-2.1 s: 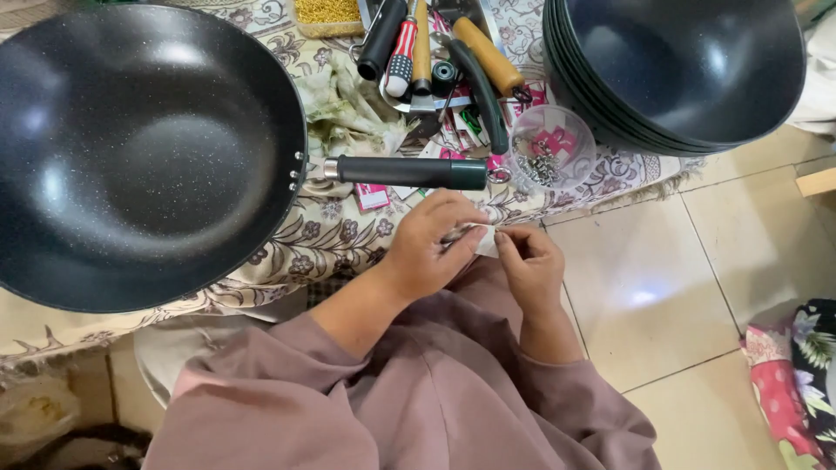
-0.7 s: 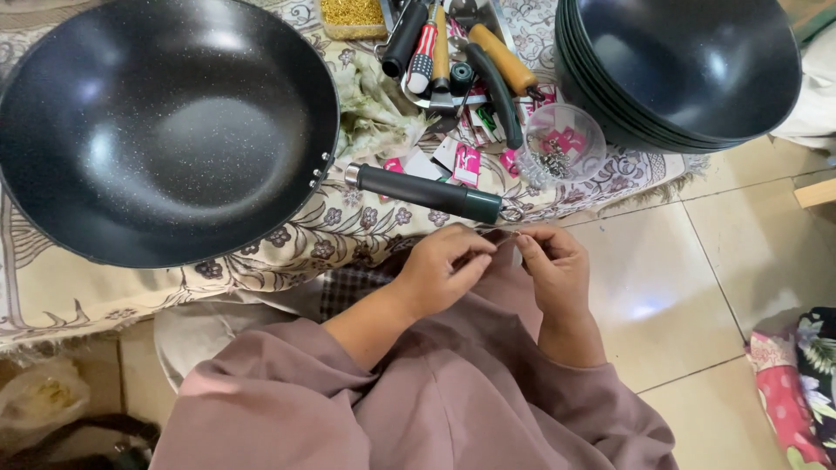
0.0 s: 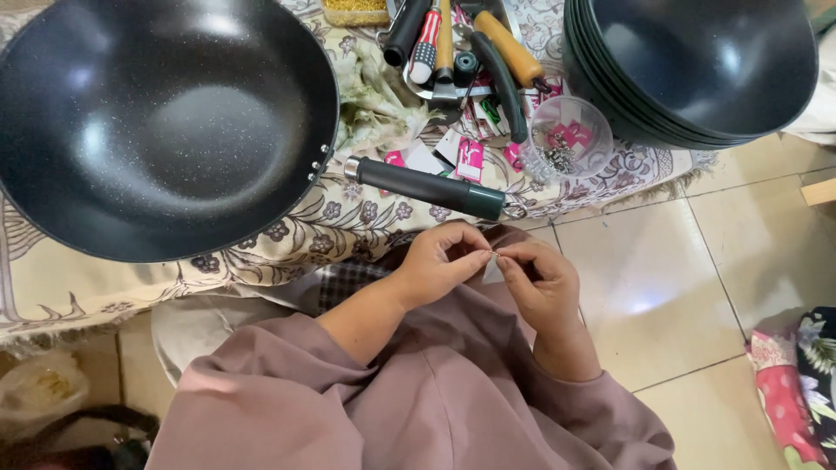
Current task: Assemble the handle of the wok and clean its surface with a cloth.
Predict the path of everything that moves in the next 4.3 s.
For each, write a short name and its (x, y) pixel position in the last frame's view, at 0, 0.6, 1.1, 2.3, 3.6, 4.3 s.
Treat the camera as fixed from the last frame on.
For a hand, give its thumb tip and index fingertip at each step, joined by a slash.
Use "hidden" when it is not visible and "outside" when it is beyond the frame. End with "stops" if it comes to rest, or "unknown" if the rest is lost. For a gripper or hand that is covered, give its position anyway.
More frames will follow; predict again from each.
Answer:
small paper tag with gold fastener: (492, 269) (494, 274) (500, 263) (509, 255) hidden hidden
left hand: (489, 257)/(492, 249) (495, 258)/(497, 254) (479, 244)/(482, 238) (485, 239)/(490, 229) (518, 211)/(523, 225) (518, 221)/(509, 227)
right hand: (498, 254)/(499, 250) (510, 256)/(502, 247) (535, 255)/(525, 241) (519, 237)/(524, 233) (513, 223)/(515, 222) (521, 222)/(522, 221)

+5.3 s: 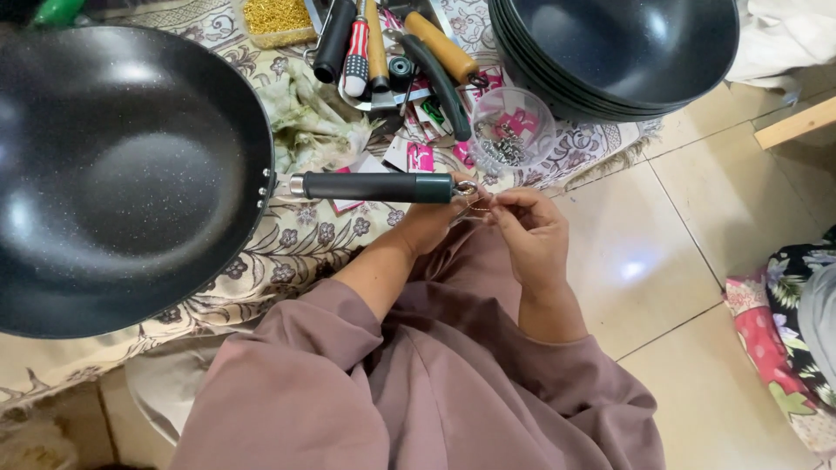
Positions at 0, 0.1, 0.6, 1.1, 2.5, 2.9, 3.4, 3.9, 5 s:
black speckled wok with handle: (110, 180) (104, 184) (96, 190) (105, 192) (109, 121) (113, 97) (117, 69) (101, 65) (112, 58)
left hand: (491, 200)/(498, 193) (475, 197)/(486, 187) (476, 199)/(479, 198) (469, 201)/(477, 197) (477, 218)/(479, 212) (475, 229)/(474, 224) (475, 220)/(471, 219) (476, 210)/(462, 216) (483, 210)/(471, 214)
right hand: (492, 208)/(500, 202) (489, 209)/(496, 197) (483, 204)/(478, 187) (480, 203)/(479, 194) (477, 214)/(474, 211) (474, 217)/(474, 212) (474, 227)/(475, 223) (472, 227)/(472, 226) (476, 222)/(474, 217)

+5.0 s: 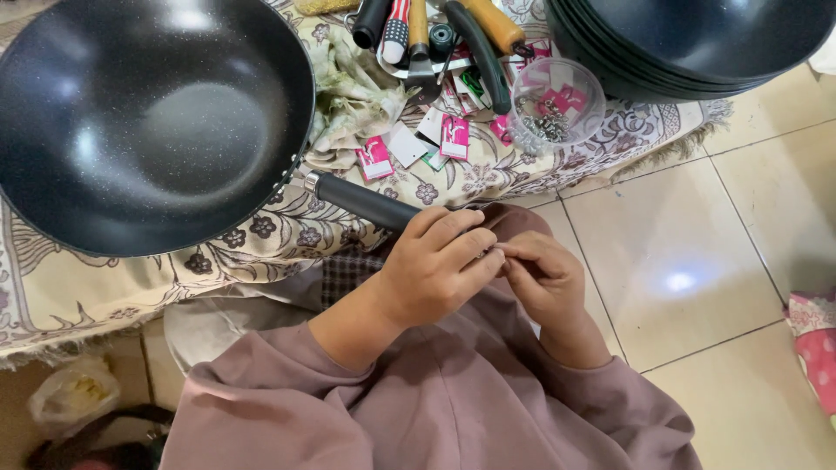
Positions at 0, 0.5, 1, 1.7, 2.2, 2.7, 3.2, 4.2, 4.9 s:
right hand: (503, 255)/(501, 249) (502, 263)/(502, 256) (503, 264)/(501, 253) (499, 265)/(501, 260) (496, 269)/(500, 268) (522, 263)/(513, 260) (502, 270)/(505, 255) stops

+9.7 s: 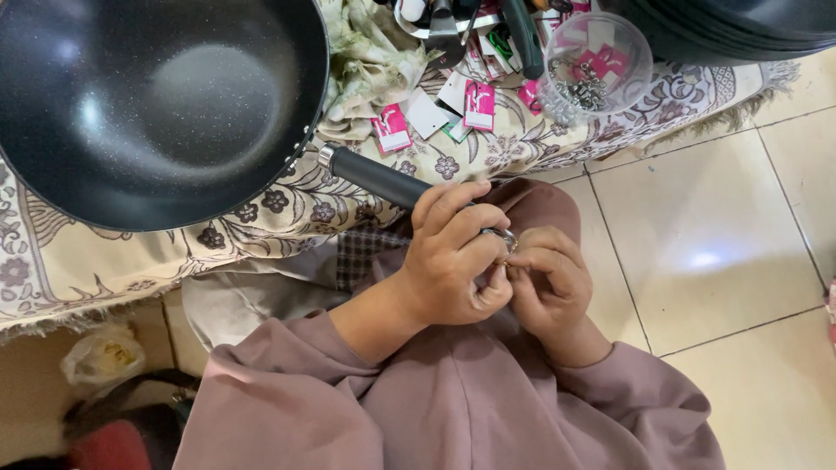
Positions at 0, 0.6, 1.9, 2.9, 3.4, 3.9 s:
black speckled wok with handle: (161, 89) (162, 86) (159, 94) (173, 106) (173, 106) (168, 126)
left hand: (501, 260)/(494, 260) (503, 258)/(497, 258) (512, 267)/(506, 264) (485, 268)/(489, 258) (481, 270)/(489, 254) (446, 257)/(449, 234)
right hand: (509, 261)/(509, 259) (512, 262)/(511, 257) (529, 259)/(530, 254) (543, 250)/(545, 232) (533, 250)/(540, 241) (566, 239)/(556, 230)

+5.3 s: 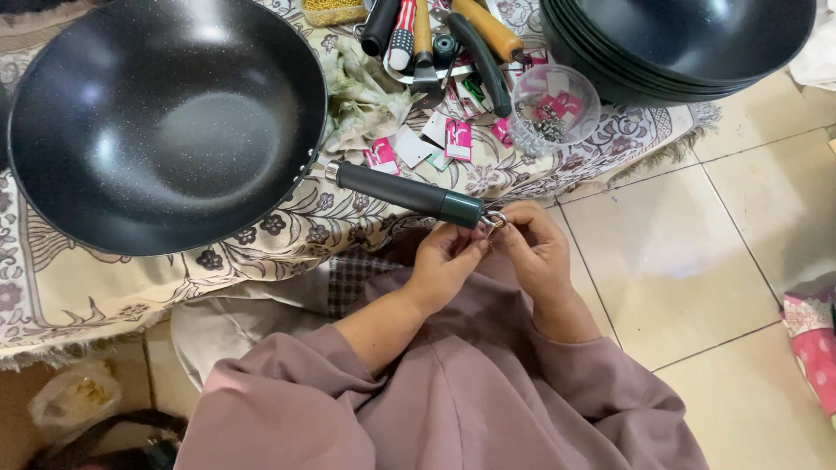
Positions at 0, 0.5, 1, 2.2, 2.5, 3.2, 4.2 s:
black speckled wok with handle: (167, 120) (172, 132) (181, 125) (181, 125) (181, 125) (188, 131) (191, 141)
small paper tag with gold fastener: (481, 235) (482, 246) (488, 238) (477, 240) (479, 242) (498, 242) hidden
left hand: (485, 244)/(484, 241) (483, 247)/(472, 233) (497, 259)/(473, 226) (476, 238)/(482, 233) (477, 237)/(485, 232) (470, 265)/(475, 250) (463, 231)/(468, 194)
right hand: (502, 223)/(501, 226) (516, 231)/(515, 227) (512, 231)/(510, 222) (499, 230)/(508, 230) (500, 229)/(508, 230) (531, 237)/(537, 221) (531, 234)/(528, 232)

